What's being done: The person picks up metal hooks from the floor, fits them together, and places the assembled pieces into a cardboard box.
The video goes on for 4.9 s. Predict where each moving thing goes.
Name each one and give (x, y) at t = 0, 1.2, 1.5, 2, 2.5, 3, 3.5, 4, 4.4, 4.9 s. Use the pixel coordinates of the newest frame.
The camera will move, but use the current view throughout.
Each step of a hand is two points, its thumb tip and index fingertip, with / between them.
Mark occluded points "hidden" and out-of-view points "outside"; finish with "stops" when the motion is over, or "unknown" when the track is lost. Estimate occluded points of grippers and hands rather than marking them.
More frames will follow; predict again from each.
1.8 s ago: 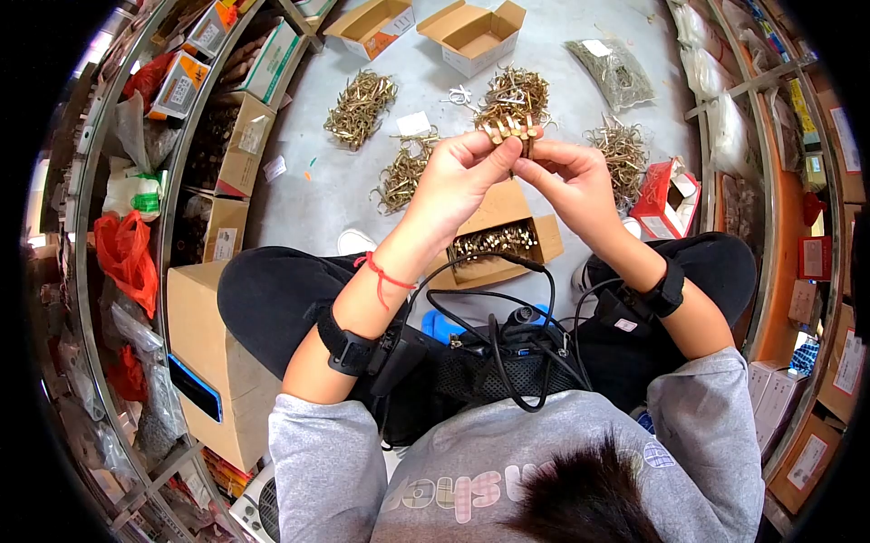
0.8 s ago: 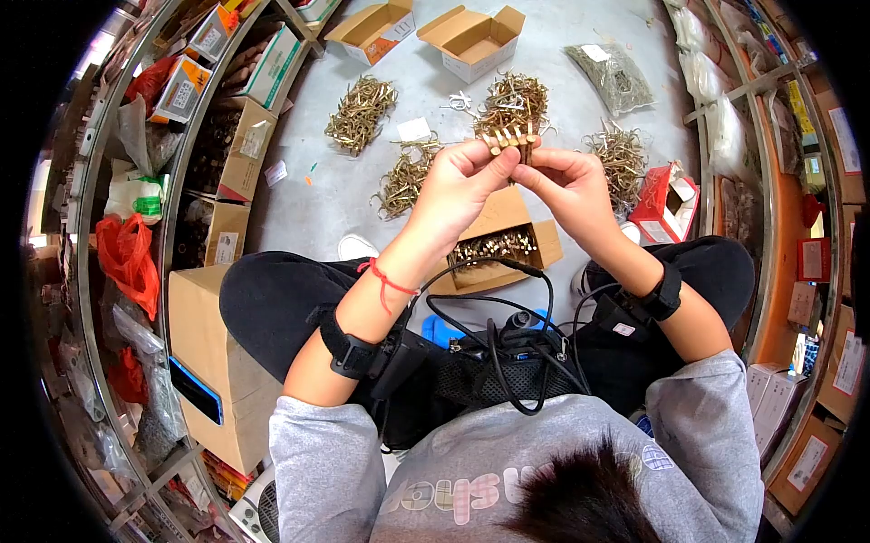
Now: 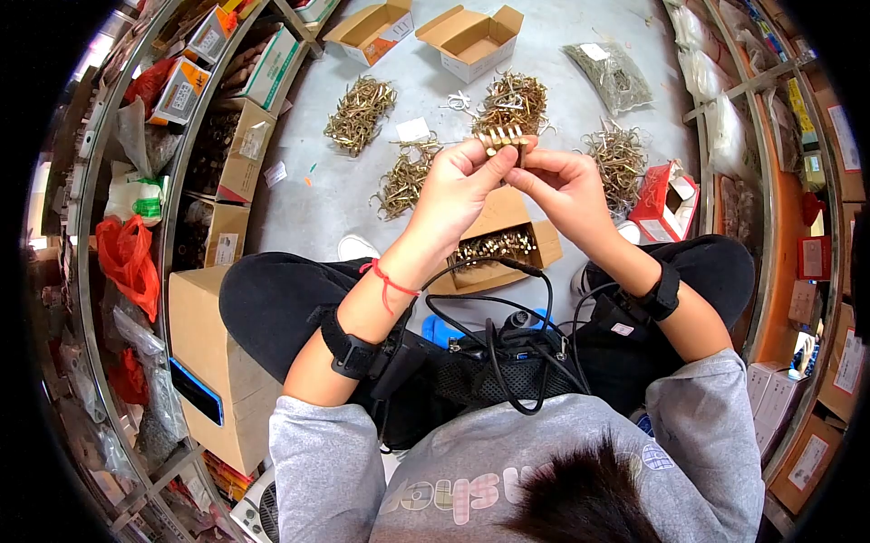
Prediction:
bunch of brass metal hooks: (506, 140) (508, 145) (505, 140) (511, 143) (515, 141) (516, 142) (512, 146) (496, 137) (499, 151) (509, 162)
left hand: (512, 147)/(527, 143) (507, 140)/(530, 140) (508, 141)/(529, 140) (515, 149)/(533, 145) (519, 151)/(538, 142) (501, 141)/(533, 137) (526, 158)/(541, 148) (511, 144)/(528, 145) (508, 134)/(524, 133) (524, 166)/(532, 167)
right hand: (510, 176)/(507, 166) (515, 175)/(514, 161) (512, 174)/(509, 163) (508, 179)/(504, 173) (513, 175)/(507, 163) (509, 176)/(502, 161) (511, 178)/(504, 166) (542, 168)/(534, 156) (550, 157)/(551, 149) (538, 167)/(538, 159)

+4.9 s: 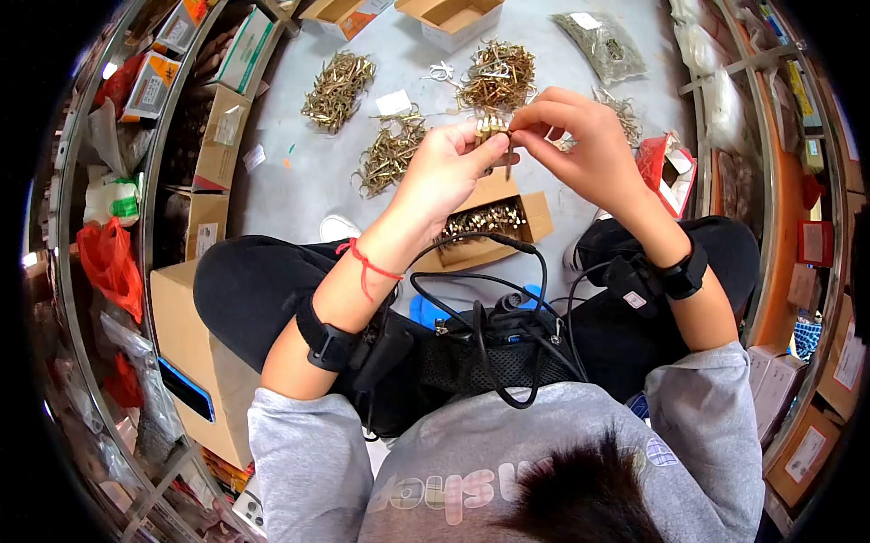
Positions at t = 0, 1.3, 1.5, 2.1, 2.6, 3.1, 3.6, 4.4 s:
bunch of brass metal hooks: (491, 130) (273, 94) (291, 91) (375, 88) (463, 153) (475, 161) (431, 149) (441, 143)
brass metal hook: hidden hidden hidden hidden hidden (496, 146) (516, 184) hidden
left hand: (508, 134)/(517, 135) (280, 83)/(292, 76) (296, 82)/(309, 78) (386, 90)/(404, 74) (481, 172)/(496, 153) (498, 177)/(507, 168) (451, 130)/(464, 129) (457, 120)/(476, 127)
right hand: (523, 134)/(523, 126) (445, 233)/(445, 231) (442, 233)/(444, 230) (477, 101)/(474, 97) (485, 152)/(478, 135) (514, 159)/(511, 153) (523, 178)/(522, 173) (521, 216)/(521, 213)

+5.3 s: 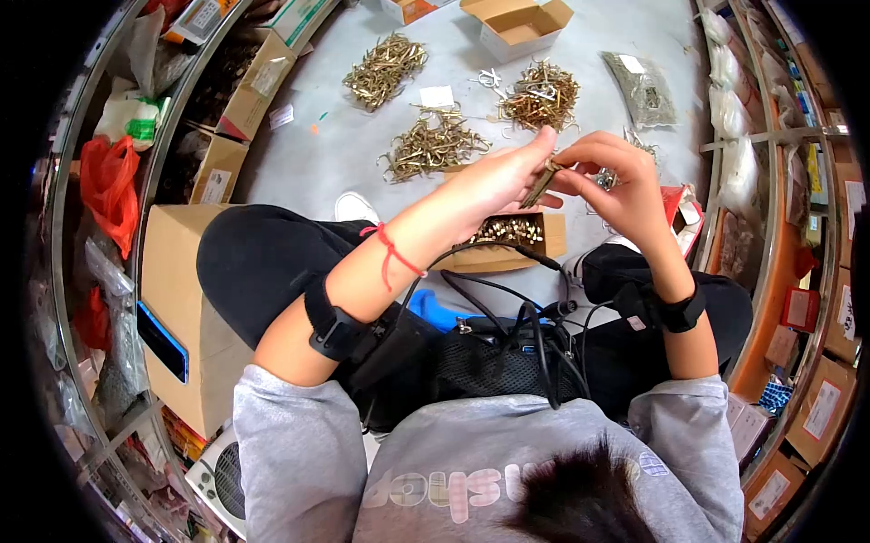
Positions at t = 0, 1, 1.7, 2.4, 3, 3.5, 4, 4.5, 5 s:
bunch of brass metal hooks: (541, 182) (497, 120) (499, 146) (573, 231) (576, 218) (567, 227) (567, 257) (559, 236) (560, 242)
brass metal hook: hidden hidden hidden hidden (584, 221) (614, 213) (583, 182) hidden hidden
left hand: (549, 123)/(574, 174) (493, 74)/(535, 101) (498, 78)/(538, 106) (570, 162)/(609, 227) (581, 185)/(590, 212) (580, 196)/(593, 221) (576, 221)/(595, 260) (564, 195)/(590, 233) (564, 203)/(589, 240)
right hand: (563, 175)/(564, 159) (504, 232)/(501, 227) (470, 243)/(470, 237) (598, 136)/(585, 134) (604, 219)/(600, 200) (629, 199)/(628, 188) (594, 171)/(594, 167) (533, 240)/(531, 239) (544, 192)/(544, 186)

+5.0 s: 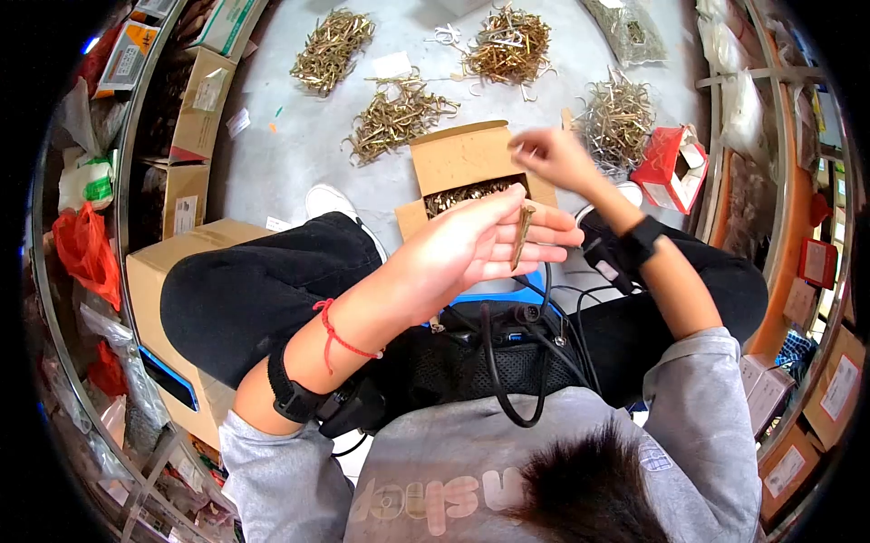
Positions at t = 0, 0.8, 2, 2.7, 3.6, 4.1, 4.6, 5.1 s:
bunch of brass metal hooks: (522, 235) (584, 223) hidden hidden hidden hidden hidden hidden
left hand: (519, 187)/(563, 224) (521, 179)/(569, 227) (449, 161)/(499, 185) (380, 65)/(387, 69) (397, 127)/(392, 110) (394, 123)/(389, 115) (389, 118)/(389, 123) (388, 113)/(385, 119)
right hand: (515, 156)/(515, 149) (616, 203)/(618, 189) (474, 209)/(479, 205) (466, 212)/(472, 207) (477, 209)/(483, 201) (480, 209)/(485, 201) (480, 207)/(487, 201) (482, 200)/(488, 195)

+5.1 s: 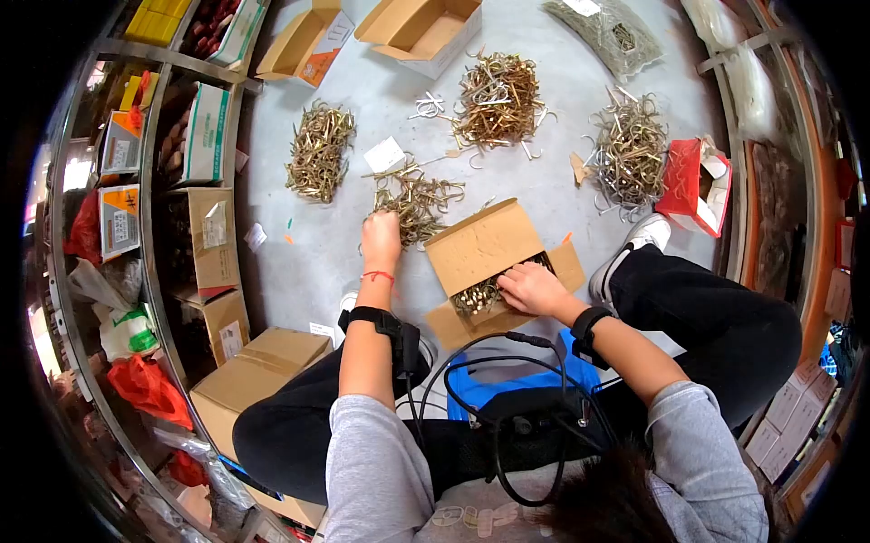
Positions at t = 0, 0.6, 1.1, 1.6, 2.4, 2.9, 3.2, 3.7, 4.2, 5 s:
small bunch of brass metal hooks: (390, 210) (384, 221) (354, 232) (349, 237) (346, 238) (339, 236) (339, 239) (471, 307) (505, 288) (463, 327)
left hand: (393, 220)/(392, 226) (380, 226)/(375, 229) (342, 230)/(338, 228) (338, 241)/(334, 235) (343, 247)/(348, 247) (326, 254)/(332, 248) (337, 250)/(343, 242) (444, 339)/(460, 314) (482, 315)/(483, 292) (456, 346)/(462, 342)
right hand: (505, 294)/(510, 288) (506, 286)/(511, 281) (508, 290)/(508, 283) (510, 292)/(507, 287) (512, 295)/(508, 288) (513, 295)/(510, 289) (510, 288)/(508, 280) (499, 361)/(489, 318) (533, 308)/(525, 307) (520, 315)/(522, 311)

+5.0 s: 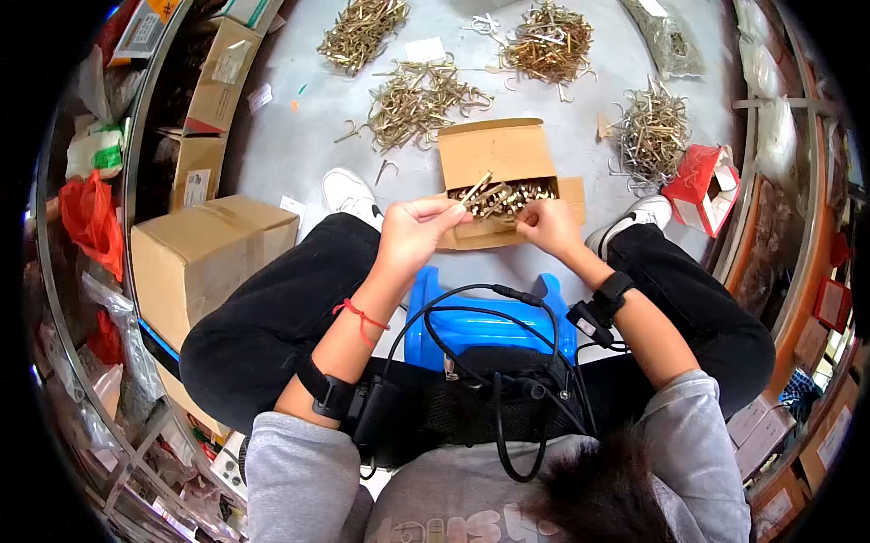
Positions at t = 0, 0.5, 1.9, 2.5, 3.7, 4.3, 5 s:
small bunch of brass metal hooks: (476, 191) (477, 189) (497, 186) (494, 186) (487, 190) (484, 193) (492, 183)
right hand: (522, 224)/(523, 222) (492, 217)/(497, 216) (506, 218)/(511, 213) (498, 220)/(502, 215) (491, 229)/(496, 226) (487, 219)/(488, 215) (519, 171)/(513, 170)

